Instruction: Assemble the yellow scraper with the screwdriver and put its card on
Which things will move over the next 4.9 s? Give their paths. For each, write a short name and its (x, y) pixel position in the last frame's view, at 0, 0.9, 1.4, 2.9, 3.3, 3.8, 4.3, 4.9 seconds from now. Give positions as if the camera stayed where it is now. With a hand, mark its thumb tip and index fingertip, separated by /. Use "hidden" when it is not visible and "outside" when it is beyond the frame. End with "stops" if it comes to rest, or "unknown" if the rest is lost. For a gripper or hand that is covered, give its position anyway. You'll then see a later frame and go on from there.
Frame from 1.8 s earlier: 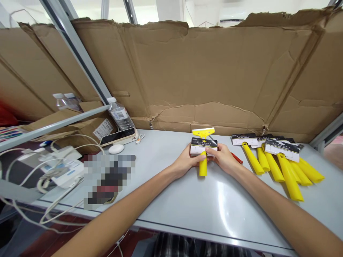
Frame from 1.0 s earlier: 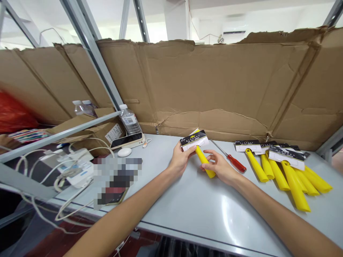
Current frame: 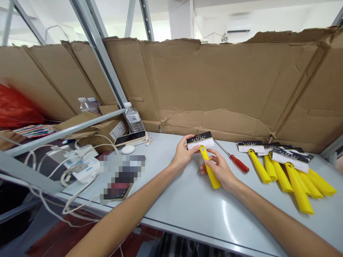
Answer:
yellow scraper: (207, 161) (208, 168) (207, 173) (208, 171) (208, 169) (208, 169) (208, 169) (204, 168)
black and white packaging card: (200, 141) (202, 149) (205, 154) (208, 154) stops
left hand: (203, 146)/(194, 137) (195, 149)/(198, 144) (203, 157)/(203, 151) (200, 153)/(203, 149) (200, 152)/(202, 147) (191, 147)/(190, 141) (192, 150)/(191, 145) (209, 160)/(202, 153)
right hand: (203, 160)/(206, 151) (205, 167)/(203, 157) (207, 169)/(201, 163) (207, 165)/(205, 163) (206, 163)/(205, 159) (219, 157)/(217, 156) (216, 158)/(214, 149) (215, 158)/(215, 155)

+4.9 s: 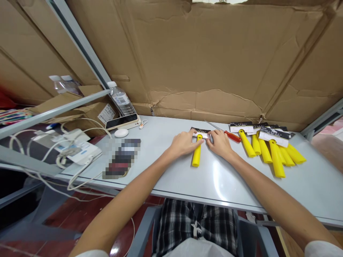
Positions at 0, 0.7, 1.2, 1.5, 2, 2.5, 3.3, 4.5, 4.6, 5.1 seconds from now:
yellow scraper: (198, 148) (195, 138) (191, 144) (193, 144) (191, 145) (192, 144) (196, 141) (195, 137) (194, 139) (191, 142)
black and white packaging card: (200, 133) (209, 133) (204, 132) (204, 132) (202, 132) (202, 130) (206, 128) (205, 129) (204, 129) (204, 132)
left hand: (202, 140)/(196, 134) (196, 135)/(197, 131) (202, 136)/(201, 136) (203, 136)/(201, 143) (197, 131)/(197, 135) (195, 127)/(197, 134) (202, 134)/(202, 138) (199, 137)/(197, 129) (198, 133)/(193, 121) (201, 135)/(197, 128)
right hand: (208, 138)/(208, 136) (208, 131)/(213, 122) (206, 131)/(208, 123) (207, 134)/(207, 127) (203, 135)/(206, 125) (204, 135)/(208, 127) (209, 132)/(214, 125) (207, 135)/(205, 132) (206, 134)/(205, 132) (208, 128)/(205, 133)

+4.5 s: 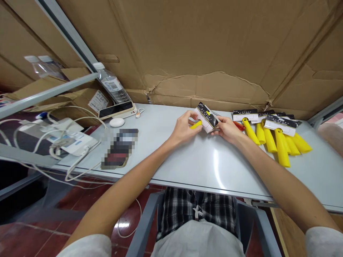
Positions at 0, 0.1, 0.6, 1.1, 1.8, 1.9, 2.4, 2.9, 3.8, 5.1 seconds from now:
yellow scraper: (196, 126) (195, 128) (192, 131) (189, 132) (197, 132) (197, 132) (197, 137) (199, 136) (207, 137) (208, 138)
black and white packaging card: (206, 118) (205, 118) (205, 120) (201, 124) (207, 115) (206, 116) (198, 117) (198, 116) (203, 119) (206, 124)
left hand: (200, 126)/(198, 118) (199, 121)/(193, 109) (203, 124)/(198, 117) (201, 124)/(196, 112) (205, 130)/(196, 112) (206, 127)/(197, 114) (198, 119)/(190, 114) (199, 119)/(188, 115) (198, 122)/(191, 115) (190, 123)/(190, 118)
right hand: (209, 124)/(207, 121) (208, 123)/(206, 121) (210, 116)/(207, 121) (208, 119)/(206, 114) (211, 118)/(211, 118) (211, 119)/(211, 118) (200, 128)/(200, 122) (196, 132)/(197, 126) (210, 121)/(212, 116) (220, 120)/(219, 121)

